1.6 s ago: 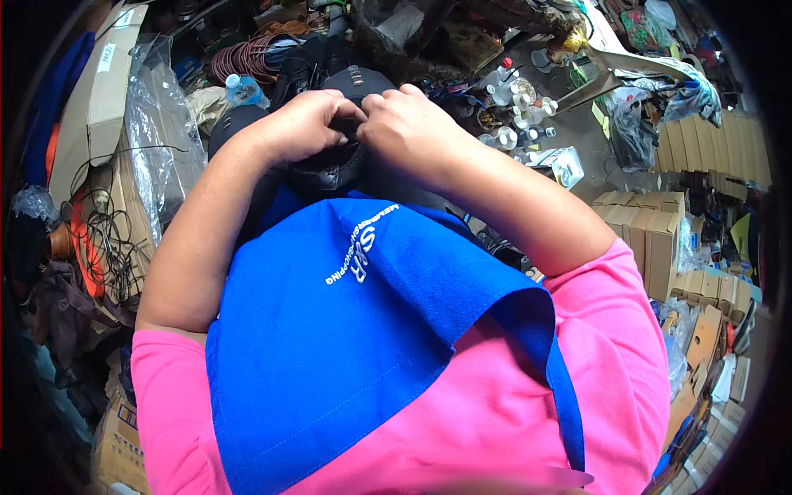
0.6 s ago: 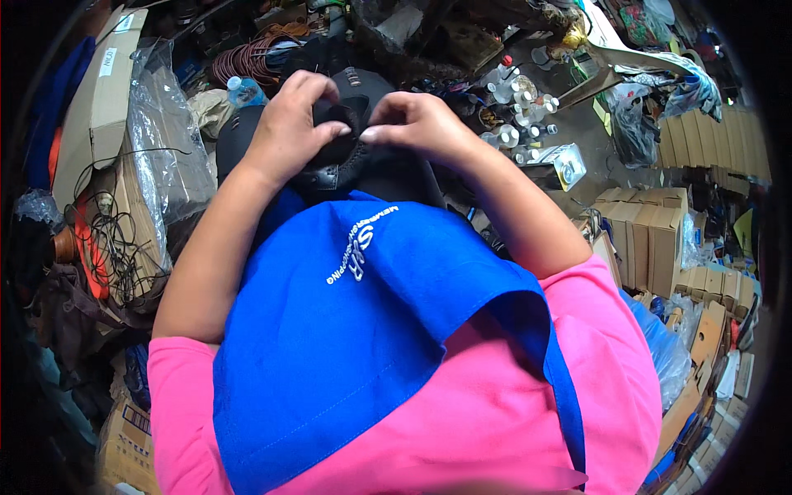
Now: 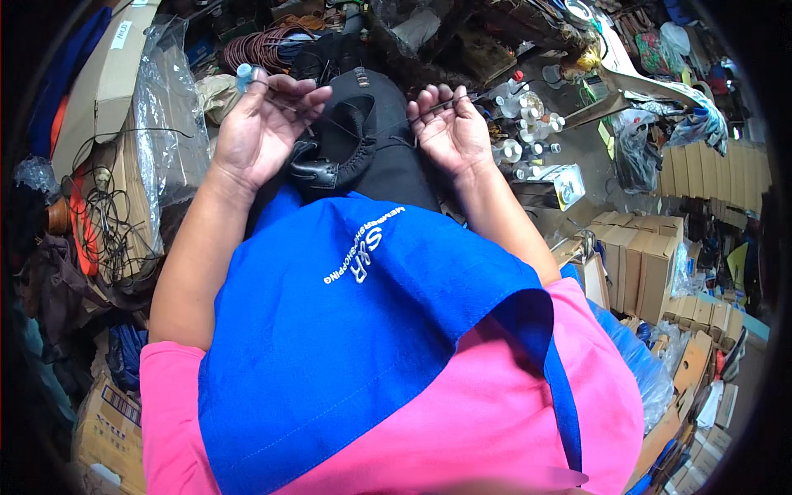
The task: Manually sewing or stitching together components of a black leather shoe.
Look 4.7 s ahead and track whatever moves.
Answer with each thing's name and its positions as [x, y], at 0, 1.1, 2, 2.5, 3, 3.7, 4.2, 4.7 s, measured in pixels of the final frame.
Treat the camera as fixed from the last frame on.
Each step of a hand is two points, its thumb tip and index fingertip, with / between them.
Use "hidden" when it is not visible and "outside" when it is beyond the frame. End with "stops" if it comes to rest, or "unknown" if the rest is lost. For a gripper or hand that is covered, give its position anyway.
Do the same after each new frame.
black leather shoe: [337, 158] [359, 152] [345, 154] [339, 148] stops
metal sewing needle: hidden hidden hidden [393, 124] [378, 128] [376, 129] [381, 130] [360, 129]
black thread: [340, 127] [240, 148] [240, 148] [386, 136] [377, 137] [379, 137] [385, 141] [338, 132]
left hand: [257, 69]/[286, 77] [349, 179]/[350, 153] [368, 126]/[369, 97] [365, 118]/[367, 102] [356, 121]/[370, 110] [354, 124]/[377, 114] [359, 128]/[375, 112] [300, 128]/[323, 116]
right hand: [465, 84]/[447, 93] [374, 114]/[394, 108] [385, 149]/[386, 143] [418, 141]/[420, 137] [409, 139]/[391, 127] [403, 140]/[385, 125] [397, 136]/[383, 128] [392, 154]/[375, 136]

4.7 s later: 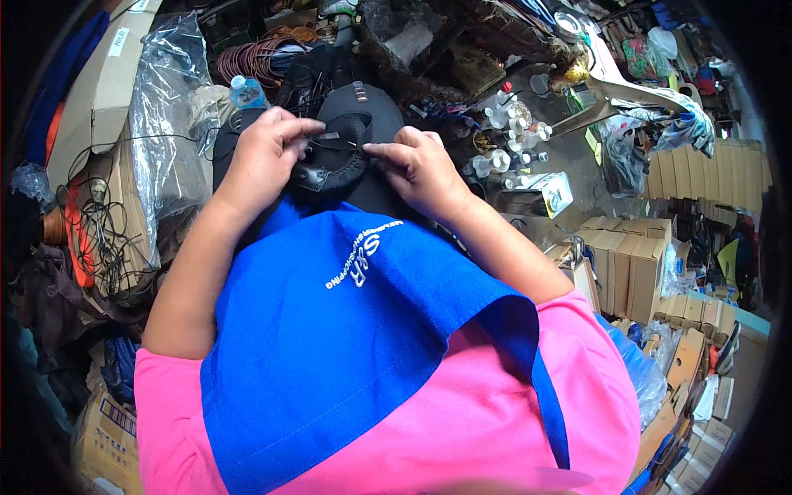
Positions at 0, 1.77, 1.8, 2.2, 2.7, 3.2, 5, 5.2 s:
metal sewing needle: [355, 145] [363, 145] [363, 145] [346, 144] [339, 146] hidden hidden hidden
metal sewing needle: [324, 136] [350, 144] [350, 144] [371, 144] [375, 143] [414, 138] hidden hidden
black thread: [334, 147] [368, 151] [368, 152] [364, 150] [369, 150] [388, 144] [380, 147] [384, 156]
left hand: [297, 144]/[319, 131] [333, 155]/[346, 142] [331, 155]/[344, 142] [340, 155]/[344, 142] [326, 153]/[321, 148] [338, 146]/[342, 141] unknown
right hand: [387, 169]/[370, 152] [388, 153]/[372, 142] [387, 153]/[372, 142] [373, 153]/[368, 141] [386, 146]/[390, 143] [421, 141]/[424, 138] [558, 181]/[559, 168] [428, 164]/[427, 137]

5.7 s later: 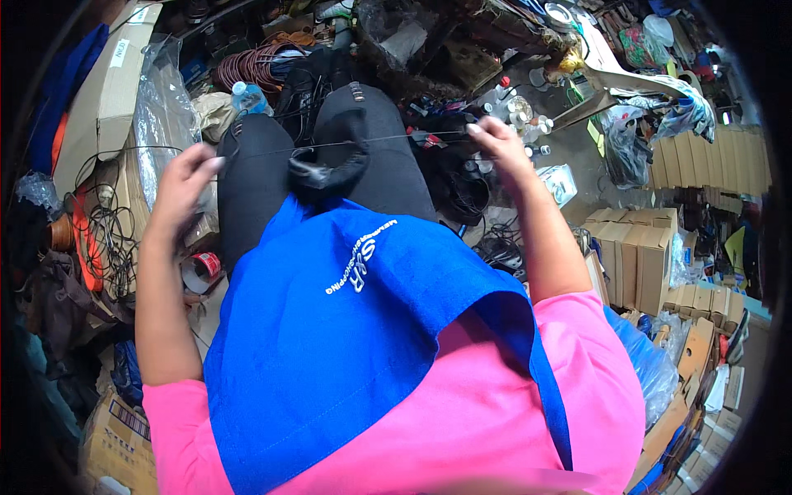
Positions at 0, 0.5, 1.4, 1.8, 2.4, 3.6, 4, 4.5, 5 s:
black leather shoe: [330, 167] [334, 164] [334, 166] [334, 169] [332, 165] [329, 165] [352, 156] [342, 162] [338, 166]
metal sewing needle: hidden [385, 127] [362, 145] [363, 144] hidden hidden hidden hidden hidden
black thread: [377, 139] [385, 145] hidden hidden [344, 140] [384, 142] [242, 155] stops
left hand: [218, 162]/[211, 173] [333, 140]/[340, 109] [350, 147]/[362, 139] [348, 151]/[366, 142] [344, 135]/[353, 118] [212, 135]/[214, 122] [350, 184]/[342, 160] [331, 170]/[331, 156] [360, 132]/[352, 122]
right hand: [465, 129]/[469, 138] [405, 129]/[401, 121] [383, 156]/[375, 146] [383, 152]/[376, 147] [367, 149]/[367, 140] [446, 150]/[449, 135] [355, 137]/[358, 113] [350, 127]/[367, 121] [374, 163]/[390, 162]

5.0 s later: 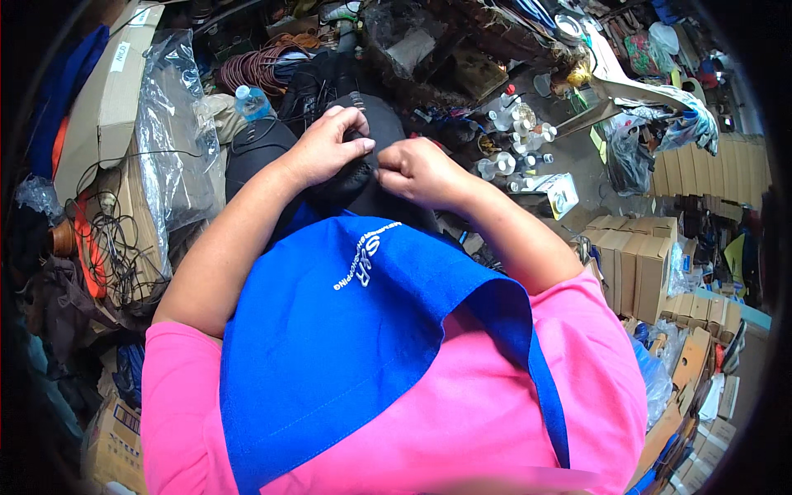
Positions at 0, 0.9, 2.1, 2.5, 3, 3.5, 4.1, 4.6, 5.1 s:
metal sewing needle: hidden hidden hidden [336, 164] [345, 154] [348, 153] [349, 153] [351, 154] [374, 158]
metal sewing needle: hidden [374, 158] [365, 155] [356, 151] [361, 153] [363, 154] [363, 154] [366, 153] [349, 155]
black thread: [257, 139] [381, 171] [381, 170] [255, 135] [382, 164] [383, 165] [383, 164] [380, 163] [370, 159]
left hand: [366, 144]/[358, 133] [351, 151]/[365, 141] [344, 137]/[355, 118] [313, 172]/[324, 158] [329, 158]/[339, 149] [330, 159]/[339, 150] [331, 159]/[340, 151] [340, 159]/[350, 148] [344, 162]/[348, 149]
right hand: [381, 177]/[395, 176] [404, 169]/[386, 158] [383, 166]/[376, 153] [385, 175]/[372, 159] [393, 159]/[374, 151] [392, 155]/[374, 151] [393, 156]/[374, 151] [392, 161]/[372, 151] [378, 163]/[369, 149]

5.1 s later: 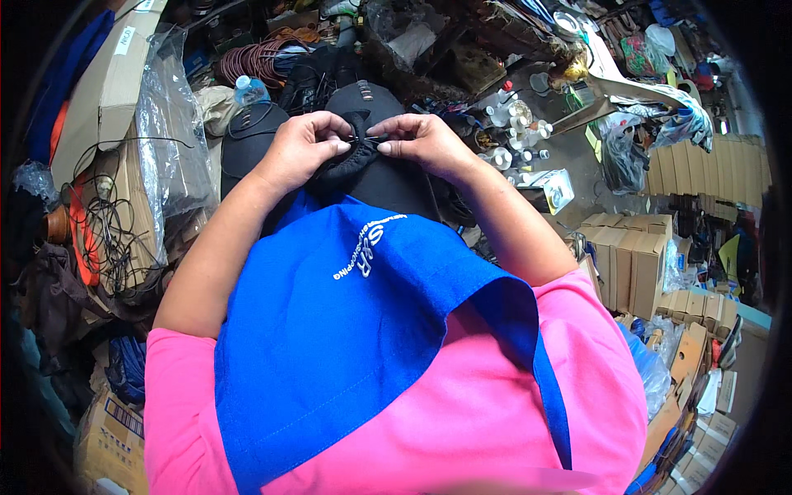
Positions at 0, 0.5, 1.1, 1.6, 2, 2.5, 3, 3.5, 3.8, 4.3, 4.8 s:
metal sewing needle: [375, 145] [372, 138] [422, 110] [428, 119] [432, 126] [412, 144] [555, 166] [506, 146] [461, 130] [374, 130] [370, 142]
black thread: [370, 147] [371, 146] [394, 139] [256, 121] [387, 143] [372, 145] [394, 159] [383, 143] [385, 140] [393, 138] hidden
left hand: [345, 148]/[349, 136] [342, 146]/[336, 140] [348, 143]/[346, 137] [336, 148]/[334, 141] [210, 162]/[212, 160] [225, 188]/[224, 176] [87, 182]/[79, 165] [287, 153]/[279, 158] [194, 149]/[196, 141] [351, 140]/[349, 124] [356, 141]/[363, 134]
right hand: [379, 149]/[370, 137] [382, 141]/[386, 136] [420, 125]/[426, 127] [389, 143]/[378, 139] [443, 127]/[444, 125] [421, 154]/[413, 137] [549, 182]/[553, 166] [416, 136]/[426, 153] [461, 135]/[454, 133] [392, 128]/[384, 120] [387, 147]/[378, 139]

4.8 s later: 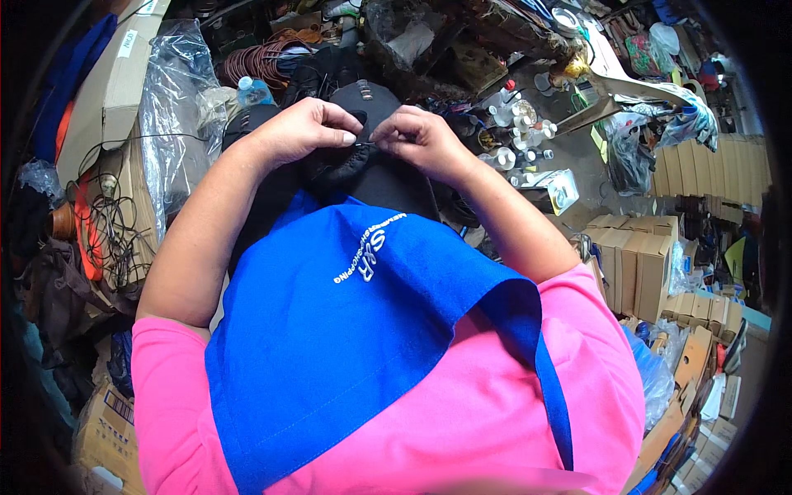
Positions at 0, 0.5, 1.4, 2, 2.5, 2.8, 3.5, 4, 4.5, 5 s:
metal sewing needle: [368, 141] [365, 143] hidden hidden hidden hidden [382, 157] [375, 131] [370, 136] [366, 134]
black thread: hidden hidden [372, 142] [371, 135] [249, 153] [249, 153] [249, 153] [376, 152] stops
left hand: [353, 140]/[361, 133] [349, 151]/[368, 140] [331, 151]/[329, 132] [256, 77]/[259, 107] [252, 140]/[248, 112] [344, 177]/[338, 157] [369, 135]/[361, 117] [353, 124]/[355, 115] [348, 132]/[360, 123] [347, 134]/[362, 125]
right hand: [385, 145]/[376, 138] [389, 153]/[375, 147] [386, 130]/[384, 131] [444, 90]/[441, 117] [424, 117]/[417, 84] [353, 128]/[370, 116] [390, 161]/[411, 162] [405, 144]/[389, 130] [402, 147]/[382, 135] [397, 149]/[379, 137]

